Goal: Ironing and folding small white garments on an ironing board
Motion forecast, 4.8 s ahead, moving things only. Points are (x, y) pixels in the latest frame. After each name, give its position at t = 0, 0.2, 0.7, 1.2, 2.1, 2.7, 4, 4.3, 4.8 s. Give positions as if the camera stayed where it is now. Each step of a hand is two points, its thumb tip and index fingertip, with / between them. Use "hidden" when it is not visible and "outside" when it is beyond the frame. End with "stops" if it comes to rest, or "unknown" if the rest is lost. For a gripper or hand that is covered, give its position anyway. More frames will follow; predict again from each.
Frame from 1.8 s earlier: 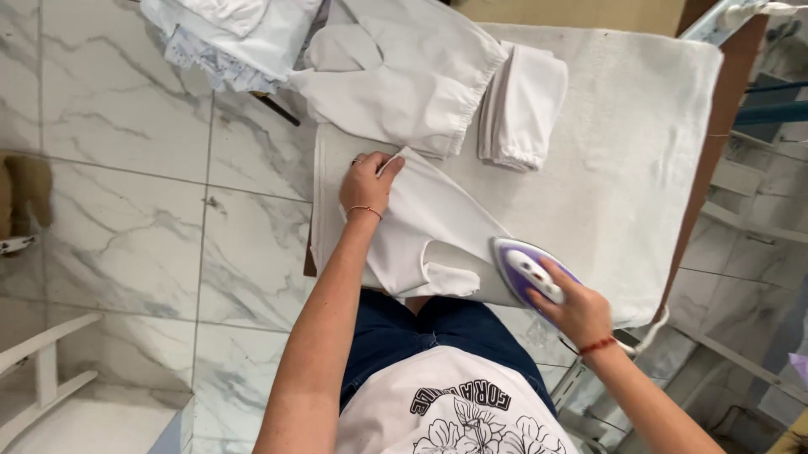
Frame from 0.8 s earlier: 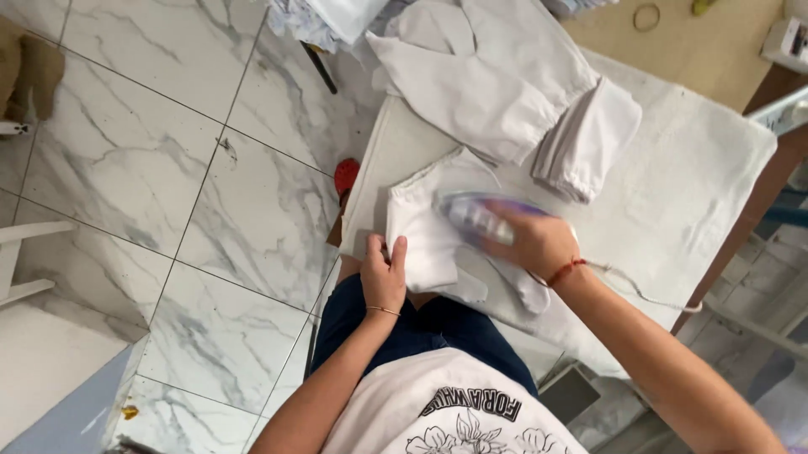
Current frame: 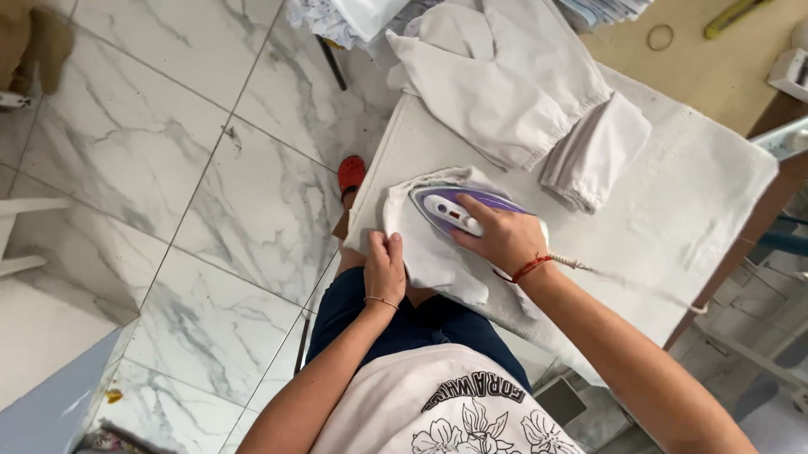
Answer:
purple and white iron: (475, 217) (465, 219) (517, 224) (493, 216) (617, 285) (649, 301) stops
small white baby pants: (444, 246) (447, 248) (457, 227) (451, 230) (483, 236) (558, 321) (466, 249) stops
left hand: (393, 235)/(390, 243) (395, 235)/(391, 243) (390, 243)/(385, 255) (413, 207)/(404, 220) (463, 209)/(455, 193) (680, 381)/(662, 361) (397, 219)/(377, 212) (397, 231)/(369, 212) (397, 228)/(372, 179)
right hand: (455, 235)/(458, 198) (434, 238)/(429, 204) (510, 223)/(534, 196) (490, 213)/(518, 189) (624, 283)/(663, 265) (546, 363)/(548, 338) (538, 291)/(551, 274) (511, 277)/(514, 276) (534, 289)/(561, 284)

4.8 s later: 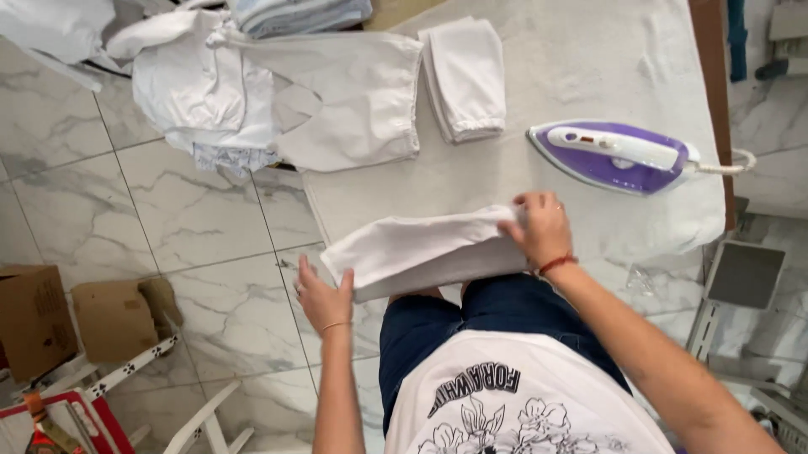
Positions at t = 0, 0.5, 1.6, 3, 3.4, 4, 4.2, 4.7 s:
small white baby pants: (419, 240) (411, 239) (412, 240) (461, 214) (462, 213) (494, 19) (462, 81) (457, 72)
left hand: (351, 273)/(304, 257) (426, 252)/(429, 252) (356, 278)/(328, 282) (487, 254)/(487, 228) (483, 240)/(476, 237) (343, 265)/(342, 267) (356, 270)/(352, 264) (243, 197)/(246, 196)
right hand: (504, 225)/(519, 204) (501, 210)/(504, 206) (389, 297)/(373, 275) (483, 219)/(508, 211) (483, 217)/(505, 211) (487, 72)/(495, 64) (461, 118)/(461, 118) (400, 206)/(413, 219)

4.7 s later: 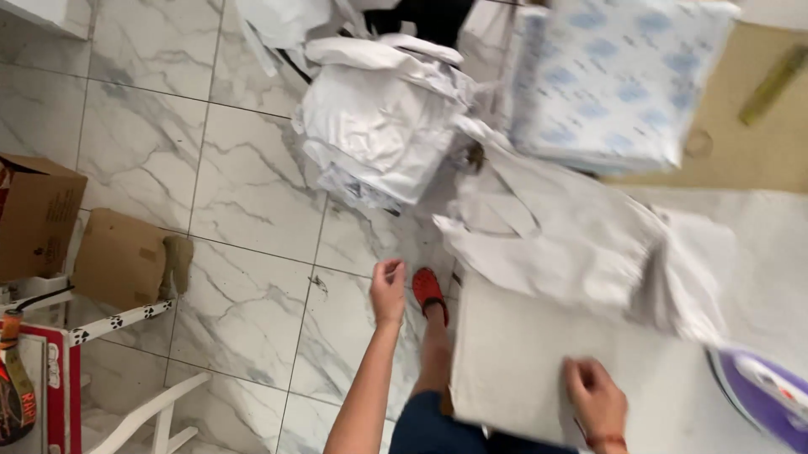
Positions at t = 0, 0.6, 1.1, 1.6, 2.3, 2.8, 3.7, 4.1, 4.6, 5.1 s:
small white baby pants: (366, 107) (361, 97) (440, 267) (542, 385) outside (589, 400) (562, 390) (570, 380) (547, 373) (553, 381)
left hand: (400, 266)/(400, 263) (362, 155)/(365, 145) (433, 267)/(425, 248) outside outside (502, 407)/(506, 400) (525, 388)/(508, 390) (524, 394)/(541, 366) (504, 393)/(510, 370) (508, 405)/(492, 380)
right hand: (569, 364)/(571, 379) (567, 349)/(566, 372) (433, 296)/(452, 249) (625, 429)/(565, 378) outside outside (667, 453)/(679, 446) outside (641, 436)/(649, 432) (786, 429)/outside

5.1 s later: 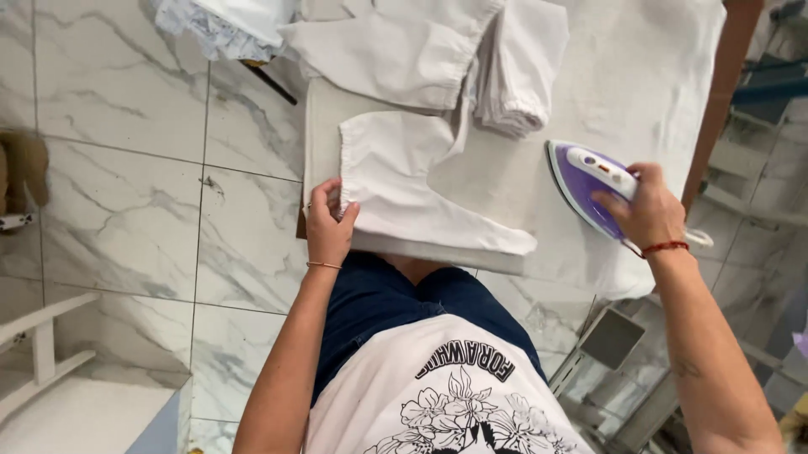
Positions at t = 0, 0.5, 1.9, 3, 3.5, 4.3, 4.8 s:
purple and white iron: (602, 192) (460, 219) (411, 218) (567, 198) (601, 195) (574, 199) (412, 168)
small white baby pants: (404, 183) (392, 172) (387, 169) (408, 187) (434, 274) (402, 192) (376, 196)
left hand: (355, 203)/(339, 181) (343, 212)/(328, 210) (346, 216)/(337, 219) (369, 143)/(363, 147) (421, 298)/(413, 297) (365, 145)/(372, 125) (353, 138)/(365, 115)
right hand: (597, 196)/(632, 174) (435, 238)/(428, 204) (391, 243)/(375, 210) (564, 207)/(587, 157) (476, 279)/(484, 259) (569, 205)/(588, 177) (409, 181)/(413, 142)

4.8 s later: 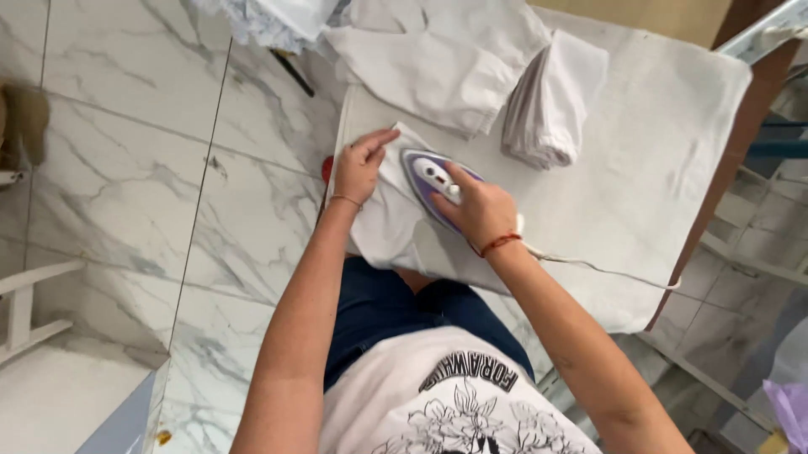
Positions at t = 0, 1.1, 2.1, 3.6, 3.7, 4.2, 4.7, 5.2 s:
purple and white iron: (448, 193) (475, 242) (392, 205) (426, 204) (430, 213) (416, 228) (406, 214) (409, 213)
small white baby pants: (398, 208) (393, 202) (384, 234) (390, 215) (381, 213) (374, 208) (375, 232) (386, 238)
left hand: (384, 149)/(399, 129) (357, 196)/(337, 201) (339, 243)/(341, 256) (364, 263)/(359, 270) (372, 265)/(361, 268) (380, 284)/(365, 278) (381, 285)/(365, 296) (386, 282)/(372, 286)
right hand: (434, 200)/(444, 163) (474, 240)/(487, 208) (388, 224)/(378, 186) (420, 200)/(437, 166) (424, 219)/(436, 182) (405, 263)/(378, 236) (379, 240)/(365, 209) (388, 241)/(378, 209)

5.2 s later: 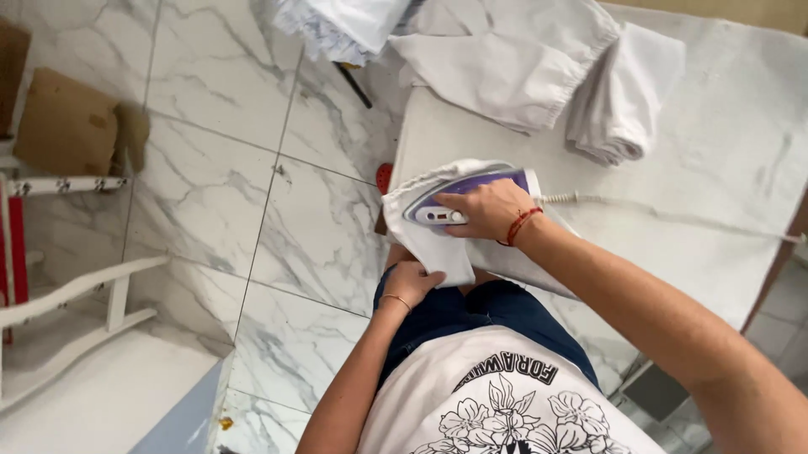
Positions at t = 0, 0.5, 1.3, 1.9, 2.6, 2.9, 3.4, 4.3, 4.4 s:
purple and white iron: (471, 204) (638, 247) (714, 252) (714, 252) (714, 252) (714, 252) (714, 252) (517, 220) (521, 222)
small white baby pants: (444, 233) (477, 204) (582, 265) (509, 228) (520, 223) (530, 223) (526, 223) (496, 224) (500, 220)
left hand: (444, 275)/(431, 280) (430, 190)/(420, 173) (644, 282)/(617, 258) (438, 202)/(416, 203) (435, 210)/(413, 186) (502, 231)/(507, 227) (492, 231)/(485, 185) (416, 214)/(403, 212) (420, 211)/(408, 211)
right hand: (449, 232)/(440, 202) (633, 238)/(653, 216) (554, 329)/(551, 291) (563, 275)/(576, 262) (604, 251)/(616, 237) (592, 250)/(591, 247) (645, 260)/(664, 241) (481, 235)/(485, 202) (483, 240)/(483, 207)

